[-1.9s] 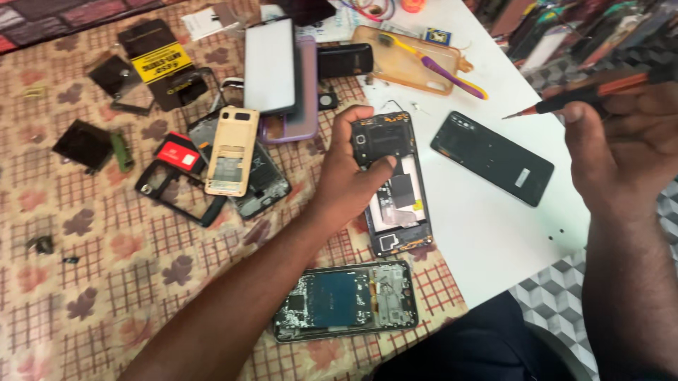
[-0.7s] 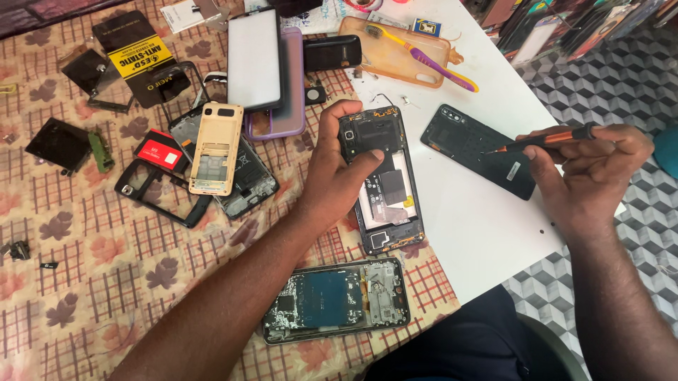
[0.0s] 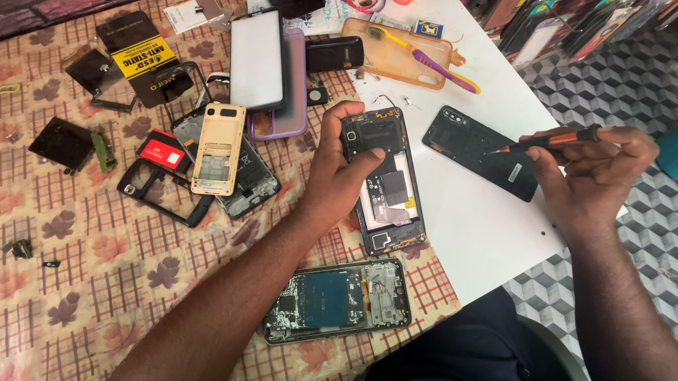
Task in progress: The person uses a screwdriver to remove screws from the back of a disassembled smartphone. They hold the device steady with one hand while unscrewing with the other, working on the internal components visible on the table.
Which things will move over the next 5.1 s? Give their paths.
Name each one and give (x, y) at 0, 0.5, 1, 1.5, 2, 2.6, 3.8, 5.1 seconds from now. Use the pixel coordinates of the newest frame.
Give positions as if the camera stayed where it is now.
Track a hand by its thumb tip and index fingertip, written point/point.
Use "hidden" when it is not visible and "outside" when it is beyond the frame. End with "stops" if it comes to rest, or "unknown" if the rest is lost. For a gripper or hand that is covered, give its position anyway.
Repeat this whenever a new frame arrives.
orange and black precision screwdriver: (549, 141) (549, 141) (551, 139) (549, 143) (546, 145) (545, 143) (546, 142) (512, 141)
left hand: (377, 157)/(362, 111) (368, 136)/(363, 110) stops
right hand: (540, 151)/(598, 131) (542, 149)/(597, 131) (544, 149)/(600, 130) (543, 152)/(600, 134) (541, 153)/(596, 133) (541, 151)/(595, 131) (539, 149)/(598, 131) (512, 152)/(560, 123)

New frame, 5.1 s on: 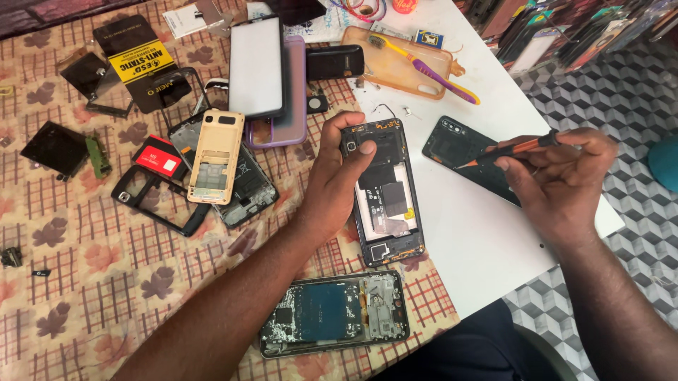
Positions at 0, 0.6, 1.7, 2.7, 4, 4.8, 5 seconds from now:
orange and black precision screwdriver: (511, 151) (513, 150) (514, 153) (527, 150) (467, 161) (373, 158) (373, 160)
left hand: (371, 145)/(363, 120) (368, 148)/(362, 122) (371, 146)/(363, 120) (371, 146)/(364, 120) (342, 134)/(364, 121) (323, 133)/(357, 118) (323, 134)/(358, 116)
right hand: (510, 163)/(559, 135) (513, 165)/(563, 139) (511, 167)/(562, 142) (525, 164)/(582, 142) (461, 171)/(459, 145) (367, 171)/(371, 144) (369, 173)/(369, 145)

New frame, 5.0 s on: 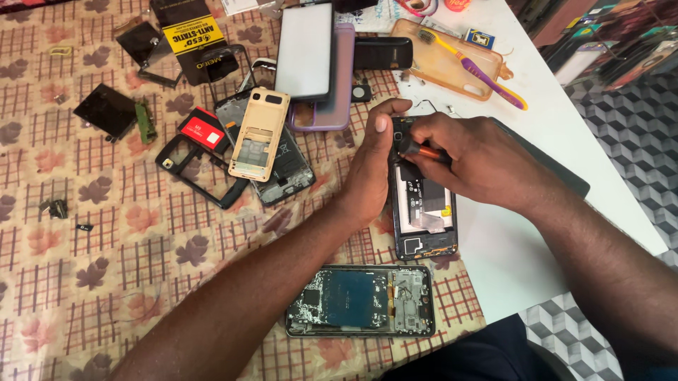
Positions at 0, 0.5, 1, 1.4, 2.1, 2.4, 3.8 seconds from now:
orange and black precision screwdriver: (423, 151) (413, 160) (421, 156) (420, 156) (420, 151) (417, 155) (410, 161)
right hand: (416, 164)/(421, 136) (421, 169)/(421, 147) (419, 161)/(427, 137) (418, 162)/(427, 136) (415, 163)/(427, 134) (412, 163)/(422, 135) (408, 173)/(409, 147)

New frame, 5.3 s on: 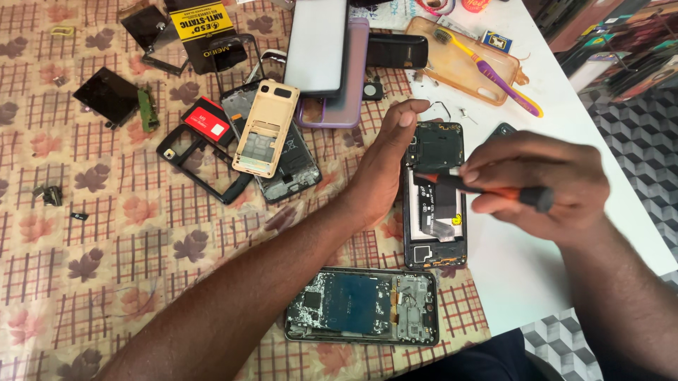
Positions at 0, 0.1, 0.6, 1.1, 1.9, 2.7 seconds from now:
orange and black precision screwdriver: (485, 188) (479, 191) (467, 183) (467, 181) (471, 170) (472, 167)
left hand: (404, 112)/(432, 109) (402, 112)/(431, 108) (398, 111)/(429, 106) (397, 112)/(430, 108) (413, 123)/(434, 111) (410, 153)/(430, 114)
right hand: (474, 208)/(481, 179) (457, 207)/(467, 179) (447, 201)/(455, 177) (448, 197)/(457, 173) (457, 183)/(459, 164) (462, 177)/(464, 160)

